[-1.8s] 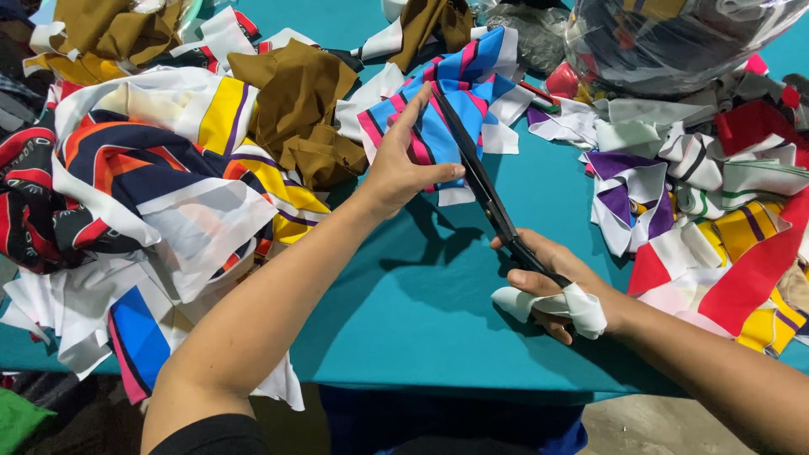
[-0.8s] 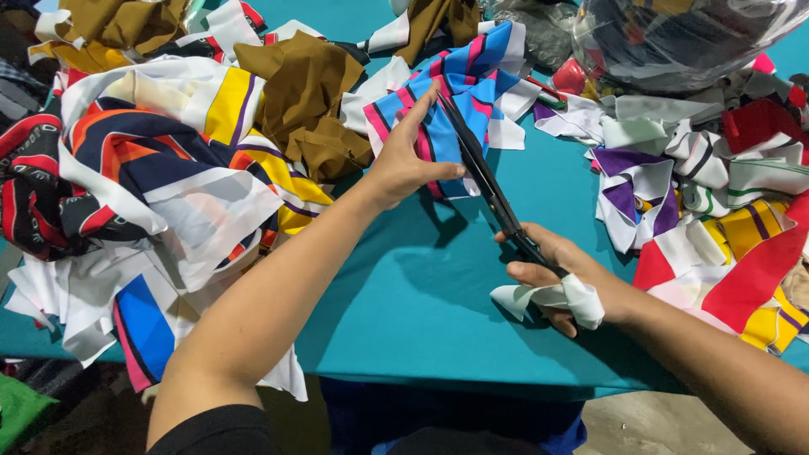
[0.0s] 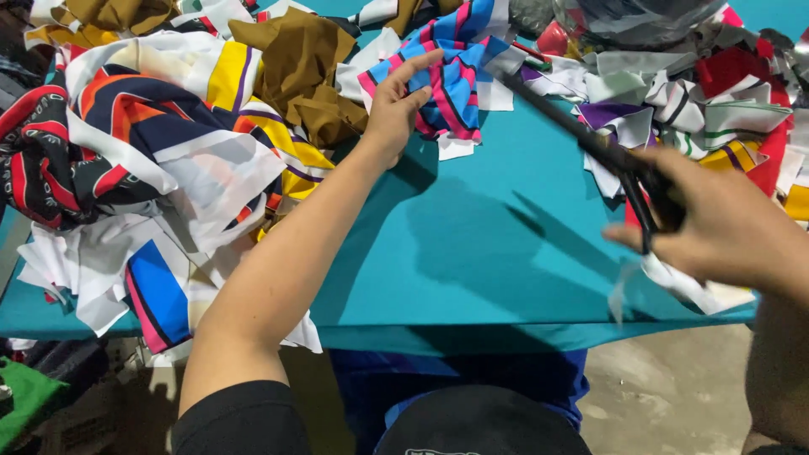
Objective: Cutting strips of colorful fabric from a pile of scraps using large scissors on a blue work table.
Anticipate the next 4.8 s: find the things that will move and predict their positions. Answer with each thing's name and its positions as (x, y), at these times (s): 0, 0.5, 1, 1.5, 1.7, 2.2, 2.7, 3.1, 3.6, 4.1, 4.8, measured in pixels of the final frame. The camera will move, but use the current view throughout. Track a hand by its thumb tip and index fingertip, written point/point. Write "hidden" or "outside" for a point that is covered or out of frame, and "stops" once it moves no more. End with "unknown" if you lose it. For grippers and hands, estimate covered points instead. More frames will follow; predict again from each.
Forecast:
large black scissors: (604, 152) (486, 53) (597, 13) (634, 41) (559, 54) (564, 55) (592, 49) (558, 54) (572, 47) (547, 62) (562, 55)
blue and pink striped fabric: (442, 76) (445, 77) (468, 80) (461, 97) (471, 94) (465, 108) (465, 86) (464, 91) (469, 80) (464, 77) (462, 78)
left hand: (427, 87)/(439, 52) (449, 101)/(456, 58) (444, 92)/(454, 67) (508, 167)/(529, 120) (482, 112)/(478, 112) (420, 61)/(429, 43) (475, 205)/(467, 168) (507, 177)/(469, 227) (440, 82)/(421, 61) (452, 89)/(441, 106) (477, 114)/(493, 87)
right hand: (609, 242)/(631, 161) (507, 125)/(509, 54) (584, 72)/outside (560, 98)/(614, 39) (539, 127)/(571, 60) (539, 124)/(582, 64) (552, 118)/(592, 59) (529, 129)/(567, 65) (538, 124)/(580, 55) (532, 136)/(558, 72) (537, 125)/(575, 64)

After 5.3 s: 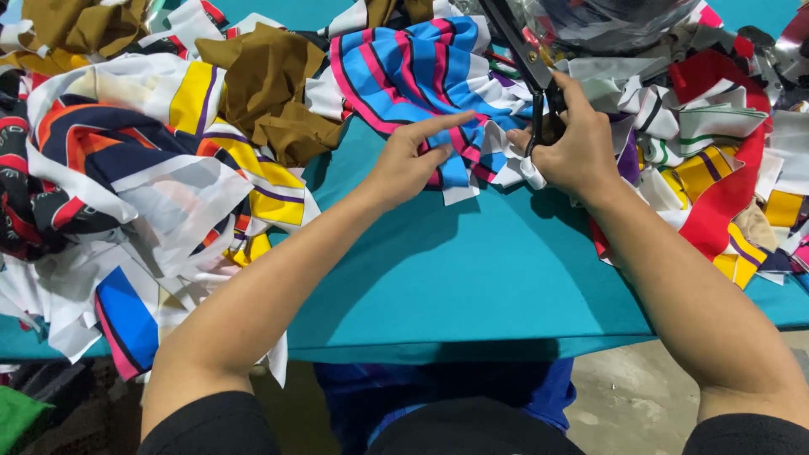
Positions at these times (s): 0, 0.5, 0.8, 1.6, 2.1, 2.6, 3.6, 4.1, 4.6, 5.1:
large black scissors: (532, 66) (551, 47) (530, 46) (509, 215) (492, 212) (473, 206) (469, 195) stops
left hand: (451, 147)/(474, 113) (427, 143)/(455, 120) (432, 134)/(454, 122) (428, 128)/(423, 79) (444, 139)/(432, 77) (438, 136)/(424, 73) (447, 147)/(424, 74) (447, 151)/(425, 77) (450, 154)/(422, 78) (452, 157)/(424, 78)
right hand: (508, 136)/(545, 73) (529, 111)/(582, 34) (508, 84)/(542, 27) (559, 286)/(526, 243) (535, 275)/(497, 230) (535, 276)/(479, 222) (508, 268)/(473, 215) (513, 265)/(473, 215) (499, 267)/(472, 215) (505, 263)/(473, 214)

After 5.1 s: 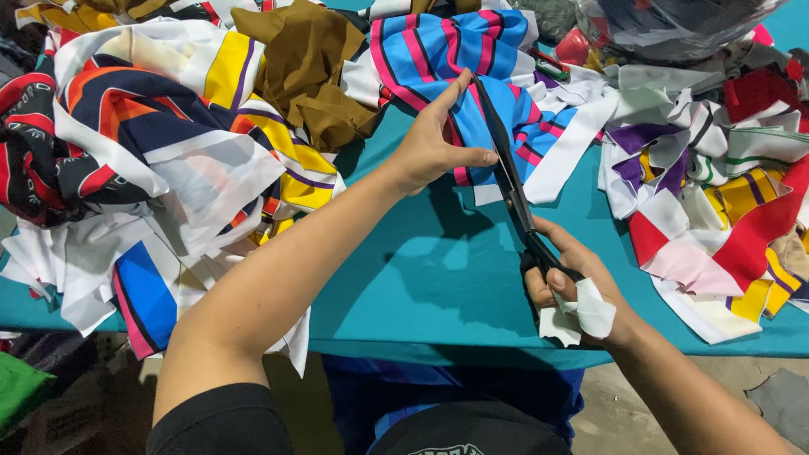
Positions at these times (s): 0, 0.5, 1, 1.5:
large black scissors: (516, 202) (513, 203) (619, 231) (574, 93)
left hand: (495, 158)/(469, 72) (494, 160)/(468, 72) (454, 88)/(468, 71) (463, 121)/(486, 98)
right hand: (552, 275)/(513, 219) (536, 274)/(515, 218) (615, 338)/(648, 247) (559, 189)/(581, 113)

